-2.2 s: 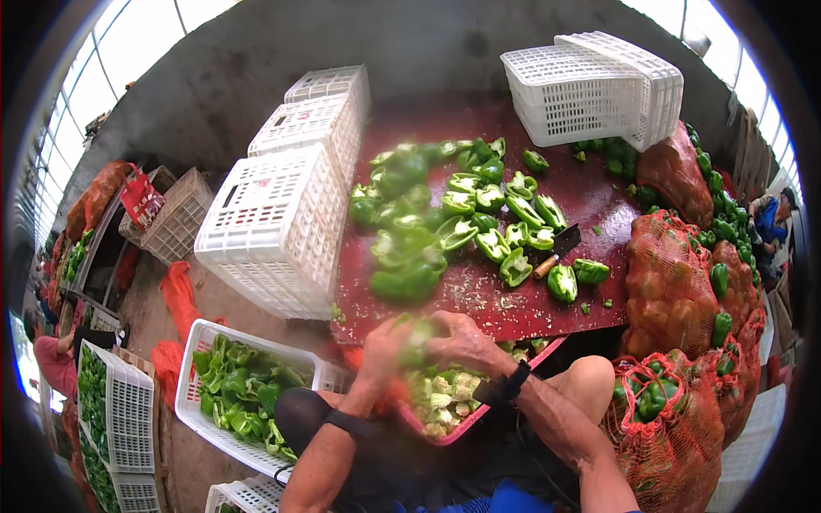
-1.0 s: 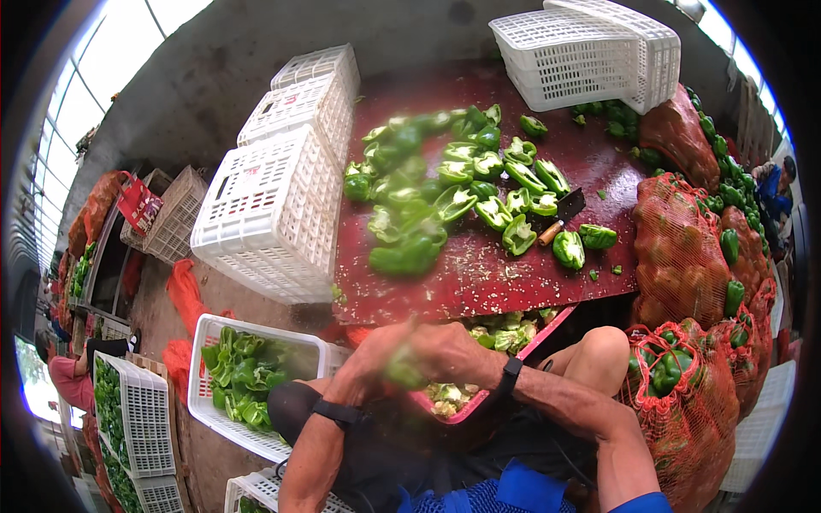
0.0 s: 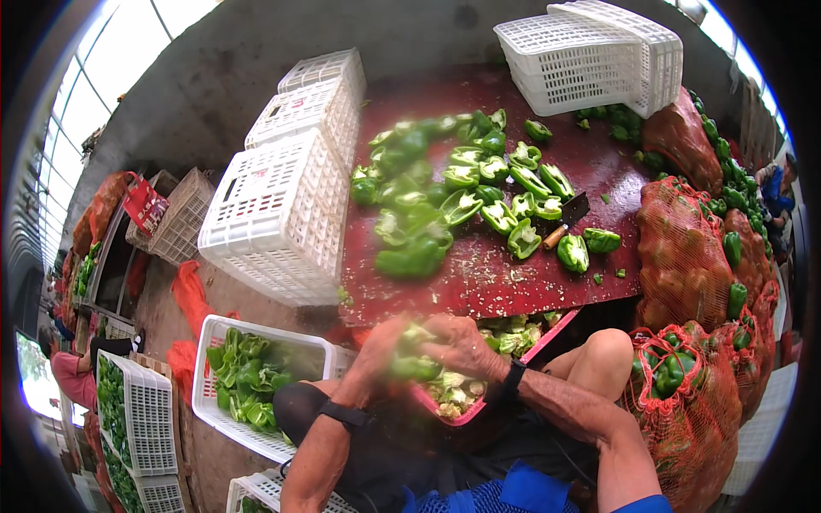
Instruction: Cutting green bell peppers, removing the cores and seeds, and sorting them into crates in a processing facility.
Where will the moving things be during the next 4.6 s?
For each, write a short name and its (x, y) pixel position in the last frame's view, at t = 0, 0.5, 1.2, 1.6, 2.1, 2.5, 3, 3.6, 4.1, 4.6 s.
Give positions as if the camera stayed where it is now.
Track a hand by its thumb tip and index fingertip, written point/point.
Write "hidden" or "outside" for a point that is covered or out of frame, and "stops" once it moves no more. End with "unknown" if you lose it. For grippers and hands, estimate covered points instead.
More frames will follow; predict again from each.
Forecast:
green bell pepper half: (414, 357) (411, 359) (416, 351) (423, 345) (422, 320) (386, 314) hidden hidden hidden hidden
pale pepper core: hidden hidden (421, 313) (445, 289) (484, 298) stops
green bell pepper half: (425, 259) (425, 259) (425, 259) (425, 259) (425, 259) (425, 259) (425, 259) (431, 242) (436, 272) (423, 317)
left hand: (420, 353)/(417, 333) (411, 328)/(414, 331) (407, 320)/(416, 322) (412, 319)/(414, 325) (419, 331)/(407, 308) (378, 323)/(380, 310) (254, 348)/(247, 335) (389, 298)/(389, 295) (426, 290)/(425, 276) (428, 306)/(420, 298)
right hand: (426, 343)/(420, 334) (418, 350)/(410, 341) (422, 328)/(427, 336) (445, 296)/(448, 298) (427, 331)/(424, 330) (427, 337)/(406, 319) (453, 307)/(450, 308) (422, 284)/(428, 260) (446, 280)/(449, 274) (416, 322)/(425, 320)

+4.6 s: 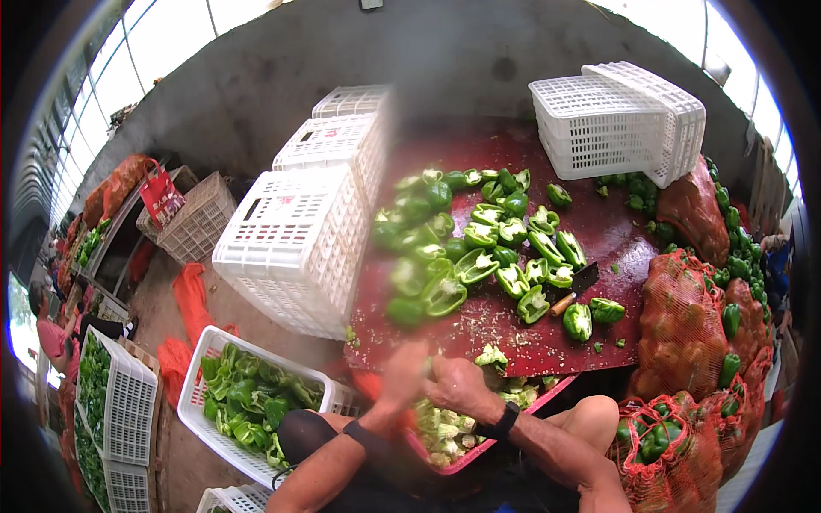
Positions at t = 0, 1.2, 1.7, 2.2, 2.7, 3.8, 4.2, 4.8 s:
green bell pepper half: (427, 369) (411, 368) (404, 355) (315, 337) (300, 365) (305, 379) (288, 377) hidden
left hand: (434, 359)/(426, 350) (401, 334)/(424, 338) (416, 354)/(408, 330) (304, 323)/(324, 315) (318, 362)/(318, 351) (305, 363)/(311, 366) (278, 357)/(285, 365) (294, 411)/(283, 399)
right hand: (420, 373)/(428, 372) (476, 338)/(479, 329) (441, 383)/(438, 376) (404, 340)/(407, 340) (296, 336)/(291, 321) (323, 378)/(310, 350) (380, 363)/(369, 360) (411, 318)/(415, 311)

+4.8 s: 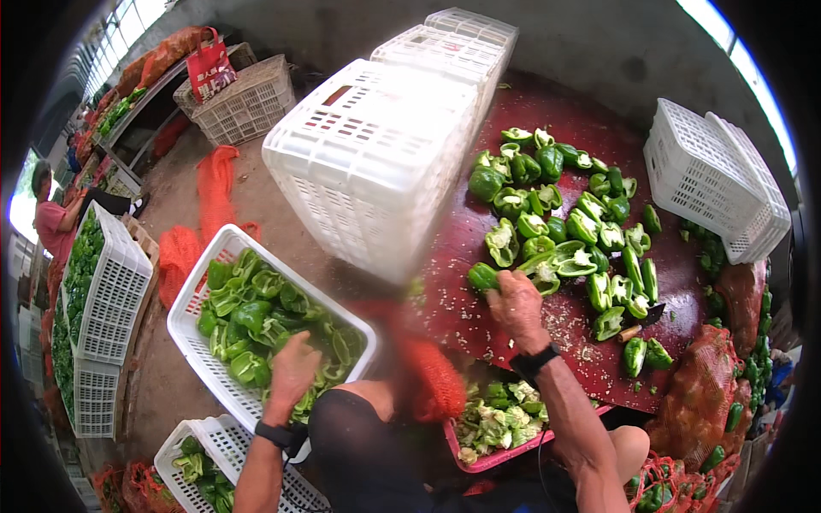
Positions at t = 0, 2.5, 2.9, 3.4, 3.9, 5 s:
green bell pepper half: (485, 278) (505, 334) (509, 345) (520, 351) (503, 318) (313, 357)
left hand: (317, 355)/(307, 335) (506, 340)/(491, 334) (502, 346)/(485, 337) (515, 354)/(501, 347) (484, 300)/(484, 305) (498, 341)/(506, 317)
right hand: (493, 291)/(501, 285) (498, 345)/(510, 343) (503, 347)/(501, 354) (512, 351)/(515, 338) (580, 385)/(569, 369) (429, 359)/(427, 356)

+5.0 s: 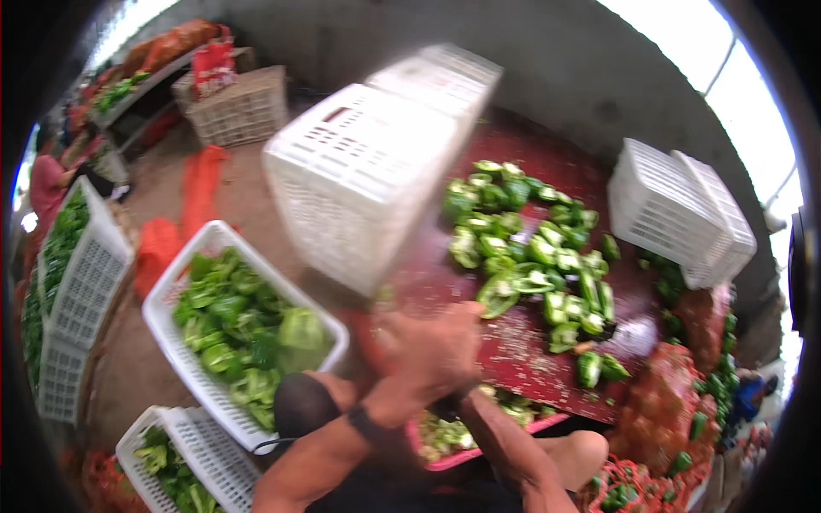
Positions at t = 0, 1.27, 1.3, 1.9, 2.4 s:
long green bell pepper half: (496, 295) (493, 347) (488, 352) (465, 350) (468, 348)
left hand: (467, 337)/(475, 317) (495, 335)/(495, 320) (494, 336)/(495, 321) (482, 360)/(489, 343) (476, 350)/(479, 324)
right hand: (401, 356)/(399, 355) (494, 347)/(492, 336) (488, 349)/(487, 338) (477, 355)/(485, 357) (528, 342)/(516, 340)

